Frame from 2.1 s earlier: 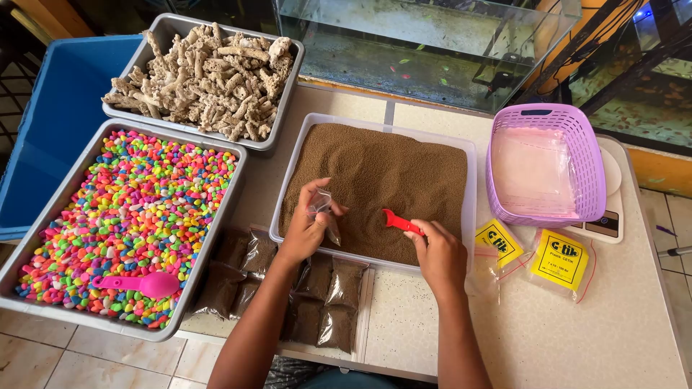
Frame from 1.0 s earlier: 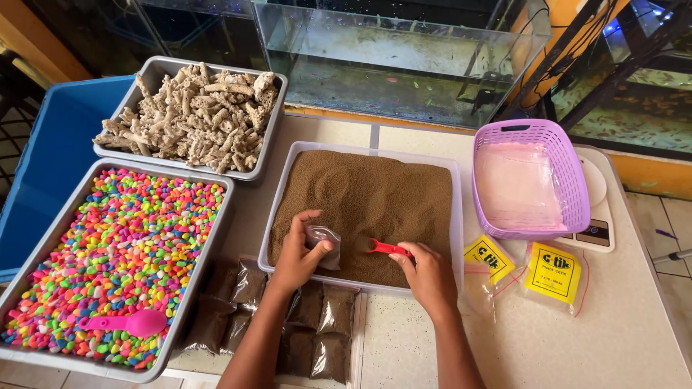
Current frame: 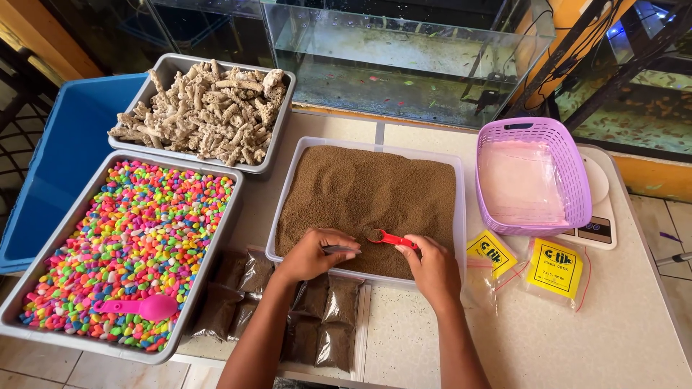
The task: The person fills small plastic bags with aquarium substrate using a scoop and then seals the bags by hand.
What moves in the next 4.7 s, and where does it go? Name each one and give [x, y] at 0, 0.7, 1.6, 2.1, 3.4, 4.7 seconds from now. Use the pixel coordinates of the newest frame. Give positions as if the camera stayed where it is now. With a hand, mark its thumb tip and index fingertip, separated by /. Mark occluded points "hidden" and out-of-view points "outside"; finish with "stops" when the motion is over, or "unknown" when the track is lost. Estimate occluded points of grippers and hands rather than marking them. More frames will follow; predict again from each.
small clear zip bag of substrate: [338, 251] [325, 236] [332, 233] stops
left hand: [355, 258]/[360, 249] [352, 243]/[325, 239] [342, 251]/[350, 209] [357, 265]/[350, 226] [352, 271]/[351, 221] [354, 260]/[347, 216]

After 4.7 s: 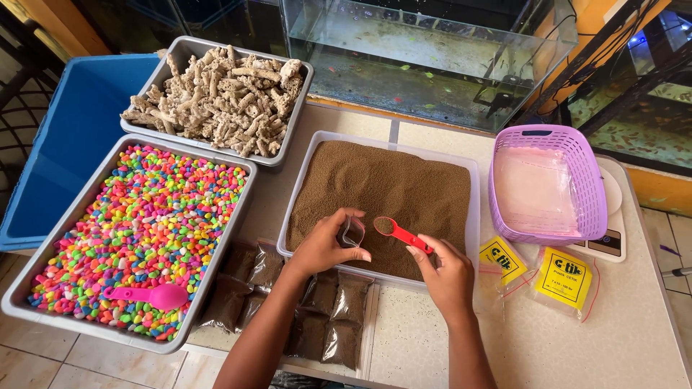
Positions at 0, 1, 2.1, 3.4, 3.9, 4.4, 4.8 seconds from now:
red plastic measuring scoop: [402, 234] [373, 241] [399, 241] [394, 243] [402, 235] [386, 236] [376, 239]
right hand: [413, 248]/[419, 235] [377, 257]/[385, 248] [401, 256]/[407, 242] [405, 252]/[408, 243] [415, 249]/[421, 237] [397, 254]/[408, 240] [386, 256]/[393, 244]

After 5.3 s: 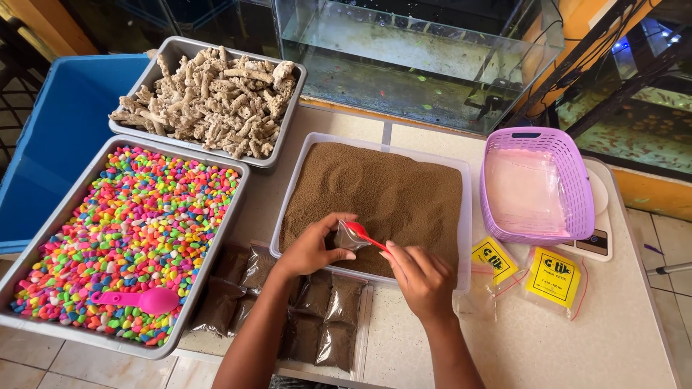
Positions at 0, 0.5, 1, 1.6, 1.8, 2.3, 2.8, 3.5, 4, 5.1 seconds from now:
red plastic measuring scoop: [365, 236] [400, 232] [387, 248] [382, 253] [385, 246] [395, 228] [370, 232] [364, 233] [400, 222] [389, 231]
small clear zip bag of substrate: [349, 237] [345, 230] [338, 228] [341, 228] [343, 230] [344, 230] [341, 231] [350, 236] [345, 229] [340, 228]
left hand: [353, 257]/[356, 219] [353, 250]/[353, 221] [351, 248]/[337, 211] [349, 240]/[347, 218] [352, 245]/[348, 218] [353, 250]/[350, 221] [354, 249]/[350, 216] [351, 258]/[356, 216] [353, 250]/[352, 216] [351, 246]/[347, 217]
right hand: [386, 253]/[388, 244] [411, 246]/[416, 232] [395, 260]/[396, 247] [394, 256]/[392, 248] [398, 255]/[401, 244] [407, 243]/[414, 229] [382, 249]/[389, 231] [387, 247]/[386, 238] [412, 239]/[420, 226] [402, 243]/[406, 235]

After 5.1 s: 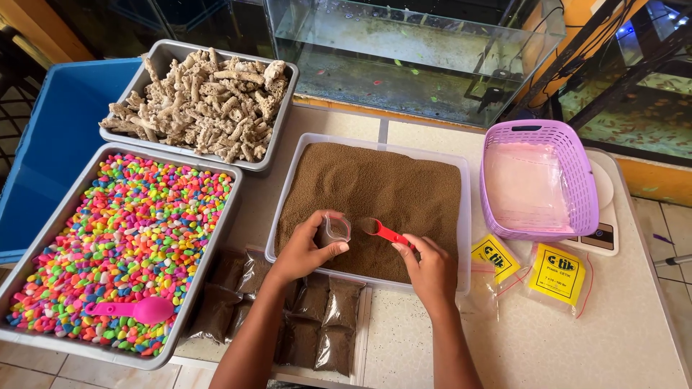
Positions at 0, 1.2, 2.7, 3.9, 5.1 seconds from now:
red plastic measuring scoop: [386, 232] [360, 236] [378, 243] [360, 229] [354, 232]
left hand: [347, 248]/[341, 219] [351, 259]/[347, 215] [345, 252]/[330, 203] [346, 245]/[342, 211] [346, 257]/[343, 209]
right hand: [399, 244]/[403, 235] [372, 249]/[380, 235] [383, 252]/[388, 241] [375, 244]/[381, 228] [379, 249]/[377, 236]

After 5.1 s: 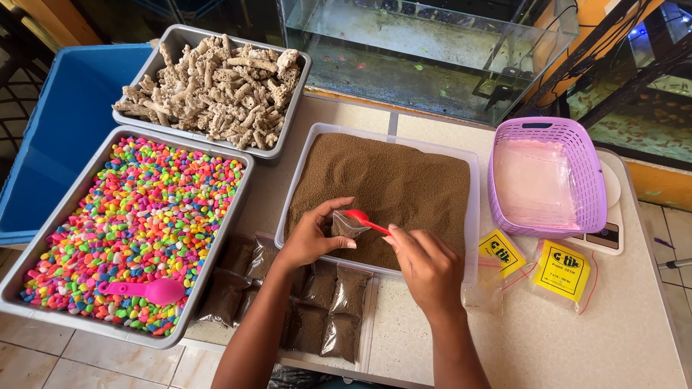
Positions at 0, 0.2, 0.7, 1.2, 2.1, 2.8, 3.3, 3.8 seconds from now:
red plastic measuring scoop: [367, 221] [389, 213] [386, 231] [384, 226] [361, 224] [383, 229] [383, 238] [382, 246]
small clear zip bag of substrate: [347, 226] [347, 222] [342, 217] [340, 221] [343, 224] [344, 224] [343, 231] [354, 239]
left hand: [355, 247]/[353, 200] [354, 245]/[351, 198] [346, 225]/[343, 189] [350, 233]/[348, 197] [355, 244]/[352, 195] [355, 247]/[352, 203] [359, 253]/[358, 209] [355, 236]/[358, 232]
right hand: [391, 239]/[390, 226] [406, 230]/[413, 215] [395, 243]/[400, 234] [401, 235]/[404, 228] [375, 241]/[379, 227] [402, 233]/[402, 226] [358, 230]/[355, 227] [358, 239]/[360, 232]

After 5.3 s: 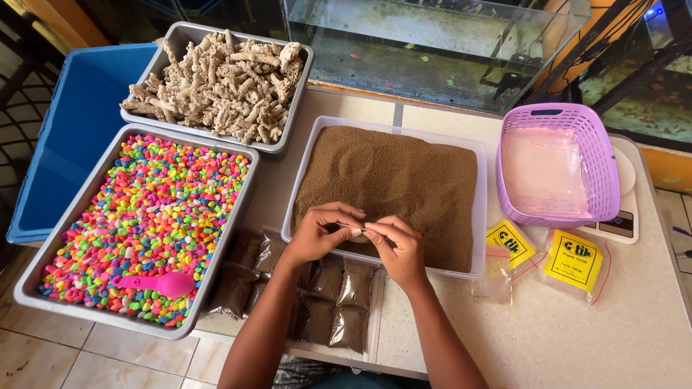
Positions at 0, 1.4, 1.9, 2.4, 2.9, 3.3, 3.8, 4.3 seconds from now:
small clear zip bag of substrate: [355, 232] [382, 244] [369, 311] [371, 318] [369, 310] [379, 321] [379, 326] [342, 303]
left hand: [362, 232]/[361, 229] [382, 270]/[368, 235] [377, 325]/[380, 327] [378, 330]/[376, 325] [362, 315]/[372, 323] [377, 334]/[378, 321] [378, 341]/[379, 320] [336, 317]/[331, 290]
right hand: [368, 228]/[364, 225] [379, 259]/[388, 245] [380, 304]/[386, 280] [385, 318]/[385, 307] [381, 329]/[387, 308] [386, 327]/[387, 322] [387, 325]/[387, 335] [397, 318]/[388, 308]

